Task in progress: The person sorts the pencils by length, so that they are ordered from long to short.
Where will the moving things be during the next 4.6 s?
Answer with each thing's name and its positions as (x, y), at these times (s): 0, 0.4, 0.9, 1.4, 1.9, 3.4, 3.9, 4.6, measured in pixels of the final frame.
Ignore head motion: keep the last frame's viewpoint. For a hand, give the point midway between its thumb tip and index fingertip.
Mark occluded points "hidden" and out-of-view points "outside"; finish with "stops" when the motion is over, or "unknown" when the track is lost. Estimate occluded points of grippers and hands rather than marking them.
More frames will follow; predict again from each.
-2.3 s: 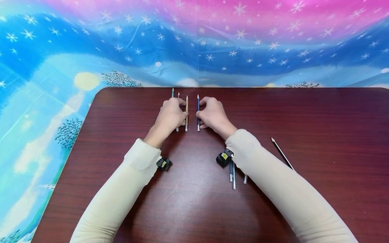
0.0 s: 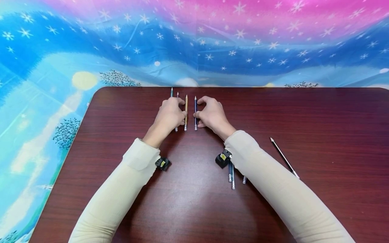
left hand: (188, 107) (187, 107) (188, 107) (187, 106) (187, 105) (199, 131) (205, 147) (225, 159)
right hand: (196, 108) (196, 109) (196, 109) (196, 109) (196, 109) (237, 119) (259, 131) (276, 142)

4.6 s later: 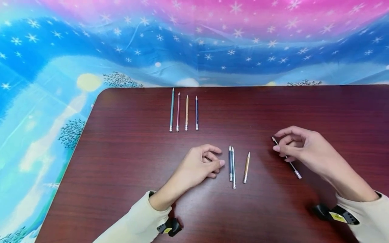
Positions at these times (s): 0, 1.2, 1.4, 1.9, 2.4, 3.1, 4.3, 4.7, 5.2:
black pencil: (287, 158) (287, 158) (286, 158) (286, 158) (286, 158) (286, 157) (282, 151) (272, 143) (256, 133)
short teal pencil: (233, 167) (233, 167) (236, 168) (239, 167) (241, 167) (241, 161) (235, 154) (221, 148) (200, 143)
left hand: (226, 159) (235, 164) (235, 163) (242, 162) (244, 169) (243, 160) (236, 154) (222, 144) (201, 139)
right hand: (278, 142) (286, 150) (286, 150) (284, 154) (283, 155) (283, 154) (282, 148) (272, 140) (257, 130)

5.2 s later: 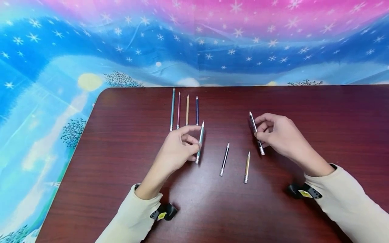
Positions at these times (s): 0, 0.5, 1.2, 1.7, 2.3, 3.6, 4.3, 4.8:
black pencil: (257, 133) (243, 126) (228, 119) (221, 117) (210, 114) (206, 114) stops
short teal pencil: (200, 142) (194, 139) (194, 138) (192, 137) stops
left hand: (201, 138) (195, 135) (194, 133) (193, 132) stops
right hand: (257, 130) (244, 122) (230, 115) (222, 112) (211, 110) stops

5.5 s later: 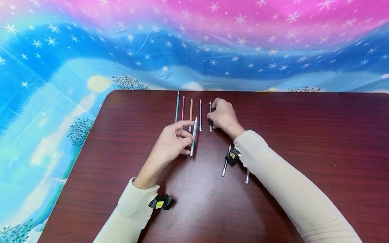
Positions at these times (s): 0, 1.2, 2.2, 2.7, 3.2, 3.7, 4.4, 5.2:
black pencil: (210, 116) (212, 116) (218, 108) stops
short teal pencil: (194, 136) (194, 136) (205, 122) (212, 116) (220, 115) (222, 116) stops
left hand: (195, 131) (194, 131) (206, 118) (214, 112) (222, 110) (224, 111) (226, 118) (223, 112)
right hand: (213, 112) (213, 112) (225, 114) (240, 121) (255, 127) (262, 130) (267, 132) (271, 136)

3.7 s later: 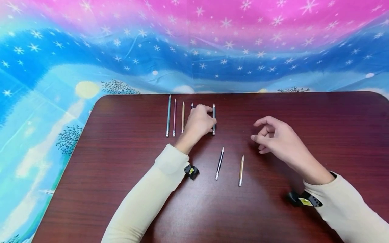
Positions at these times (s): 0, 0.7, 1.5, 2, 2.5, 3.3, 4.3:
right hand: (254, 132) (259, 134) (262, 137) (262, 138) (262, 139) (263, 139) (262, 142)

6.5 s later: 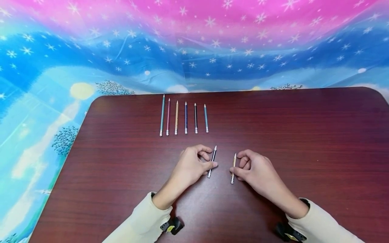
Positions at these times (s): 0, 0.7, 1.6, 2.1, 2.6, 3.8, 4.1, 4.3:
short dark navy pencil: (212, 162) (214, 162) (215, 163) (215, 160) (214, 149) (216, 122) (217, 117) (217, 116)
short yellow pencil: (233, 168) (233, 167) (236, 164) (238, 165) (243, 160) (247, 156) stops
left hand: (217, 159) (220, 161) (218, 162) (218, 158) (217, 147) (217, 117) (219, 111) (219, 111)
right hand: (236, 164) (234, 167) (239, 166) (239, 165) (245, 161) (249, 154) stops

